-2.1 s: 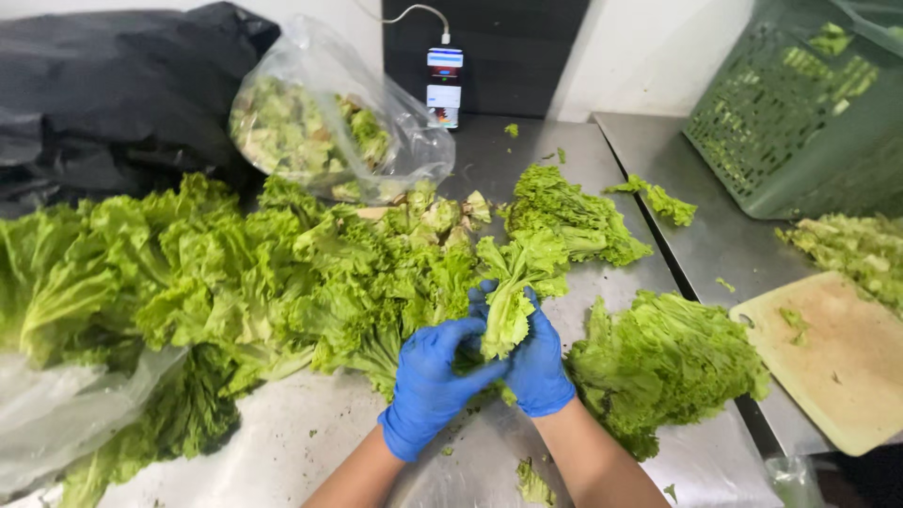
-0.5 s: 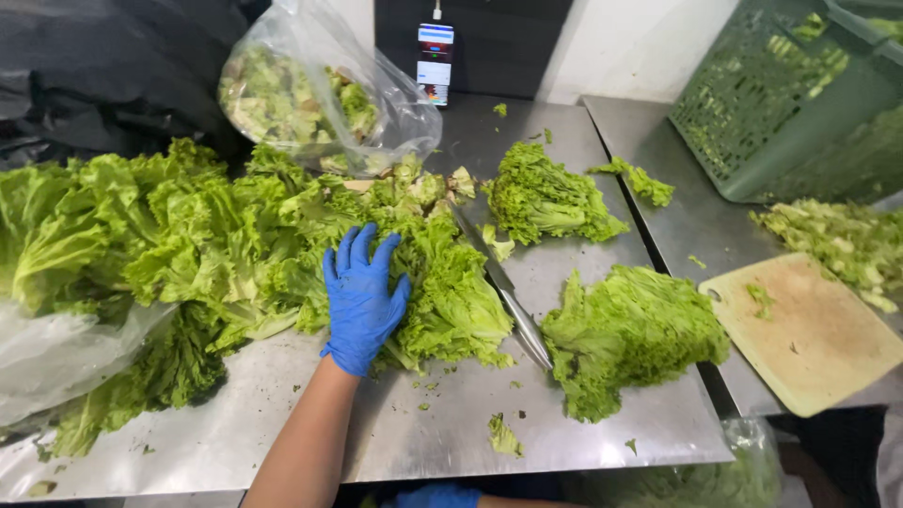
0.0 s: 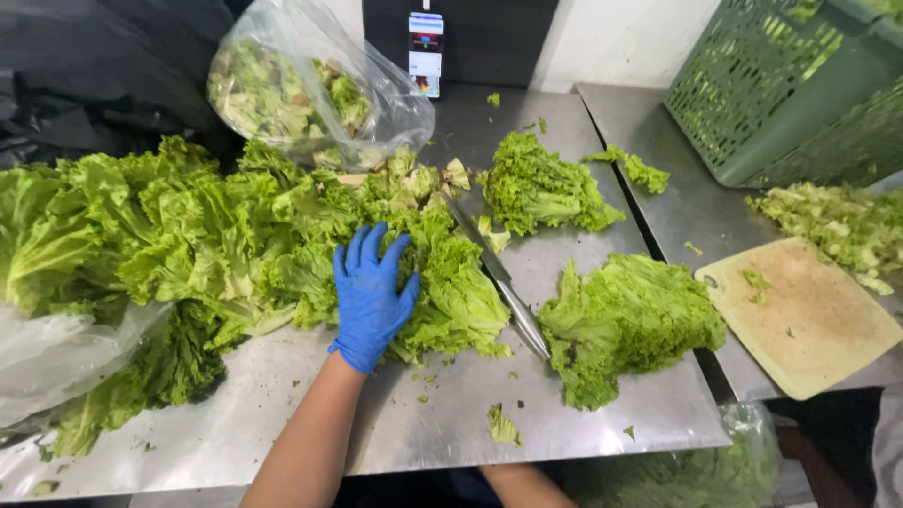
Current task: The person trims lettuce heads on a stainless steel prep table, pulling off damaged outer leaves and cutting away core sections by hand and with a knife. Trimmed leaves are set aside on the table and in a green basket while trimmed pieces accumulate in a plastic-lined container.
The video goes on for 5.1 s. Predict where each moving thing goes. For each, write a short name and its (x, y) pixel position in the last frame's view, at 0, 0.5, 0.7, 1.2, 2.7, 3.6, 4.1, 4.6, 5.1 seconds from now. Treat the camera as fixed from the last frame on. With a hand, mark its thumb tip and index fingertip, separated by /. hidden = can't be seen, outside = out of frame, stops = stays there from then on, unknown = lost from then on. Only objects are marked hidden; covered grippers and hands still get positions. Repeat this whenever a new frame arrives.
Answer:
bunch of green lettuce leaves: (454, 299) (454, 299) (454, 299) (466, 247) (539, 242) (537, 245) (524, 246) (529, 251) (497, 263)
left hand: (415, 275)/(405, 238) (420, 271)/(411, 239) (410, 267)/(403, 238) (401, 276)/(399, 245) (343, 249)/(318, 222) (428, 324)/(414, 296) (418, 307)/(414, 301) (389, 276)/(386, 271) (413, 279)/(409, 276)
right hand: (422, 404)/(425, 359) (443, 407)/(441, 354) (466, 338)/(468, 258) (499, 292)/(503, 245) (551, 258)/(516, 245) (528, 265)/(513, 254) (524, 271)/(508, 262) (530, 269)/(503, 258) (497, 288)/(473, 276)

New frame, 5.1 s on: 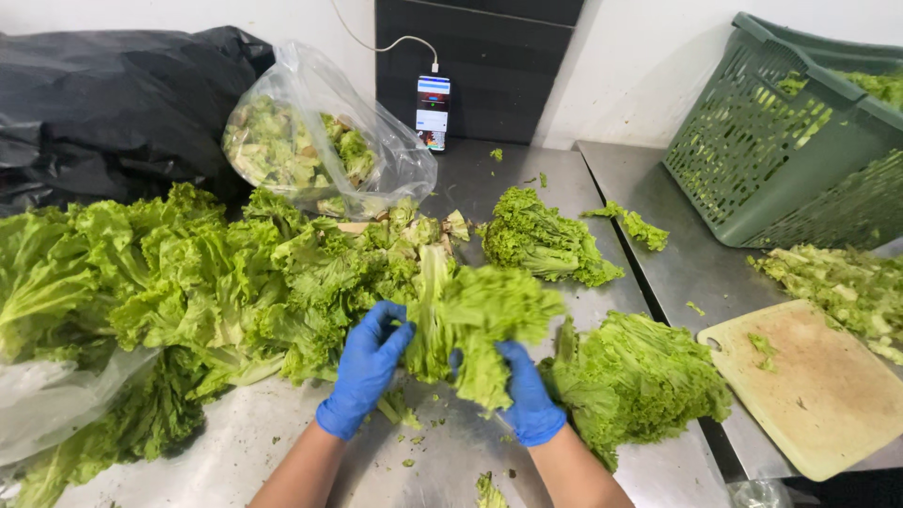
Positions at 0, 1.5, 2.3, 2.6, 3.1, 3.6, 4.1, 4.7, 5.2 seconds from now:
bunch of green lettuce leaves: (494, 322) (417, 311) (405, 308) (415, 313) (411, 312) (400, 306) (426, 321) (424, 317) (425, 313)
small lettuce leaf piece: hidden hidden (482, 321) (505, 330) (502, 331) (512, 331) (500, 329) (496, 341) (501, 335)
left hand: (410, 330)/(406, 326) (438, 354)/(436, 327) (413, 351)/(423, 314) (418, 359)/(431, 324) (408, 350)/(420, 326) (397, 347)/(407, 326) (419, 365)/(432, 330) (447, 364)/(440, 328) (428, 345)/(421, 321)
right hand: (496, 342)/(473, 328) (458, 347)/(475, 297) (473, 346)/(481, 324) (474, 350)/(487, 323) (472, 344)/(476, 333) (479, 338)/(482, 321) (472, 347)/(474, 335) (459, 352)/(463, 337) (461, 352)/(466, 318)

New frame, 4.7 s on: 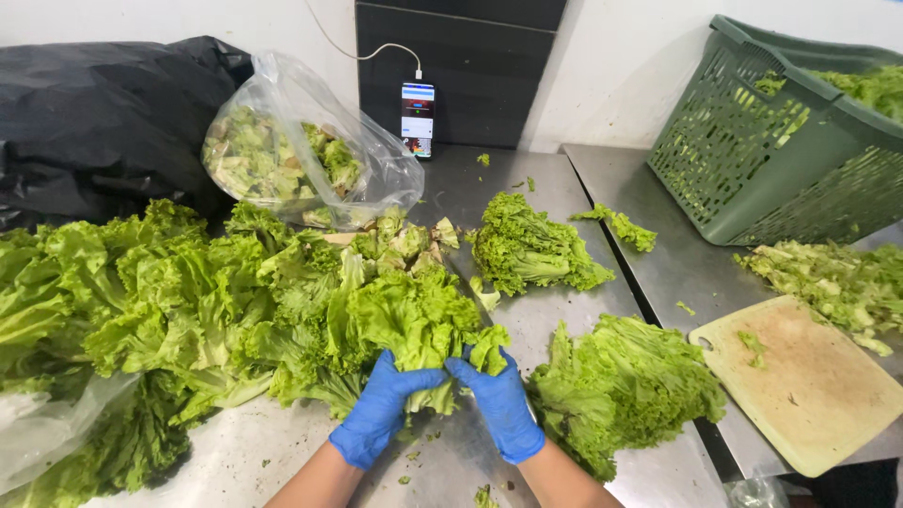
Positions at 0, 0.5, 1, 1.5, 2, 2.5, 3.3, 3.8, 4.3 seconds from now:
bunch of green lettuce leaves: (415, 327) (415, 323) (402, 320) (409, 323) (404, 322) (413, 326) (410, 324) (432, 347) (440, 348)
small lettuce leaf piece: (488, 349) (494, 343) (499, 337) (491, 341) (499, 356) (494, 347) (481, 338) (489, 342) (509, 339)
left hand: (439, 374)/(431, 337) (420, 355)/(412, 331) (414, 353)/(404, 326) (430, 360)/(424, 335) (442, 369)/(431, 345) (421, 347)/(440, 350) (410, 347)/(419, 333) (442, 374)/(444, 353) (424, 357)/(423, 329)
right hand: (452, 362)/(455, 346) (453, 361)/(458, 327) (473, 354)/(471, 333) (464, 350)/(460, 348) (460, 363)/(465, 342) (455, 360)/(469, 333) (466, 358)/(483, 320) (458, 358)/(470, 339) (481, 343)/(481, 336)

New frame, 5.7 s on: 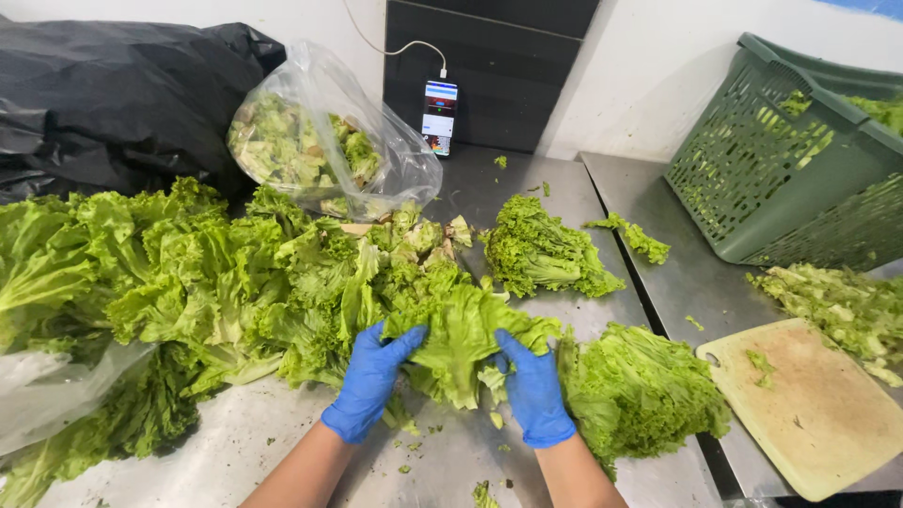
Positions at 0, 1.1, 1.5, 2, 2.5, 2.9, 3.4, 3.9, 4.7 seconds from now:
bunch of green lettuce leaves: (460, 339) (466, 341) (475, 340) (468, 340) (459, 346) (435, 341) (428, 331) (462, 352) (496, 338)
small lettuce leaf piece: (533, 332) (542, 339) (557, 337) (552, 339) (516, 350) (526, 351) (524, 340) hidden hidden
left hand: (420, 334)/(423, 320) (427, 343)/(423, 316) (416, 337)/(419, 312) (406, 327)/(408, 315) (447, 367)/(440, 323) (410, 332)/(413, 349) (377, 319)/(402, 315) (400, 397)/(443, 341) (423, 349)/(429, 320)
right hand: (500, 336)/(502, 332) (512, 332)/(503, 335) (532, 330)/(518, 329) (526, 331)/(514, 329) (500, 348)/(473, 341) (513, 347)/(486, 311) (508, 341)/(494, 317) (469, 383)/(473, 344) (525, 350)/(497, 318)

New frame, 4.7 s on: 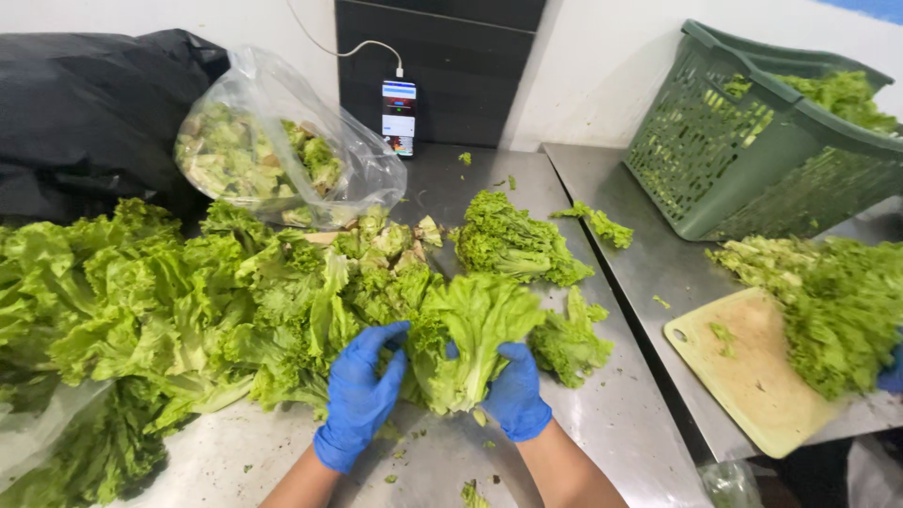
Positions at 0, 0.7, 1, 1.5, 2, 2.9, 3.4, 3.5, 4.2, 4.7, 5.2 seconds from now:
bunch of green lettuce leaves: (471, 336) (444, 345) (444, 345) (433, 347) (396, 329) (383, 332) (382, 335) (382, 336) (379, 337) stops
left hand: (399, 354)/(402, 324) (394, 341)/(397, 316) (441, 371)/(401, 310) (436, 374)/(405, 315) (393, 346)/(397, 327) (406, 350)/(408, 335) stops
right hand: (502, 344)/(472, 315) outside/(435, 502) outside/(424, 500) (440, 351)/(451, 324) (419, 359)/(411, 331) (419, 345)/(422, 335) (423, 344)/(421, 337) (423, 344)/(421, 337) (422, 343)/(420, 336) (428, 339)/(422, 338) (420, 345)/(420, 341)

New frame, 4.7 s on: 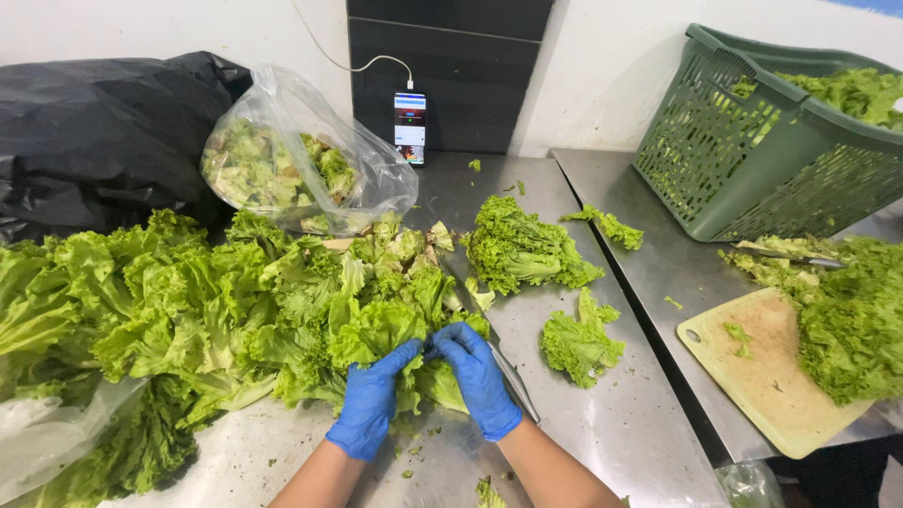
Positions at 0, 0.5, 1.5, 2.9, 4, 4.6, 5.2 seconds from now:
right hand: (441, 342)/(436, 341) (434, 349)/(434, 345) (431, 351)/(430, 340) (429, 361)/(431, 355) (432, 353)/(433, 343) stops

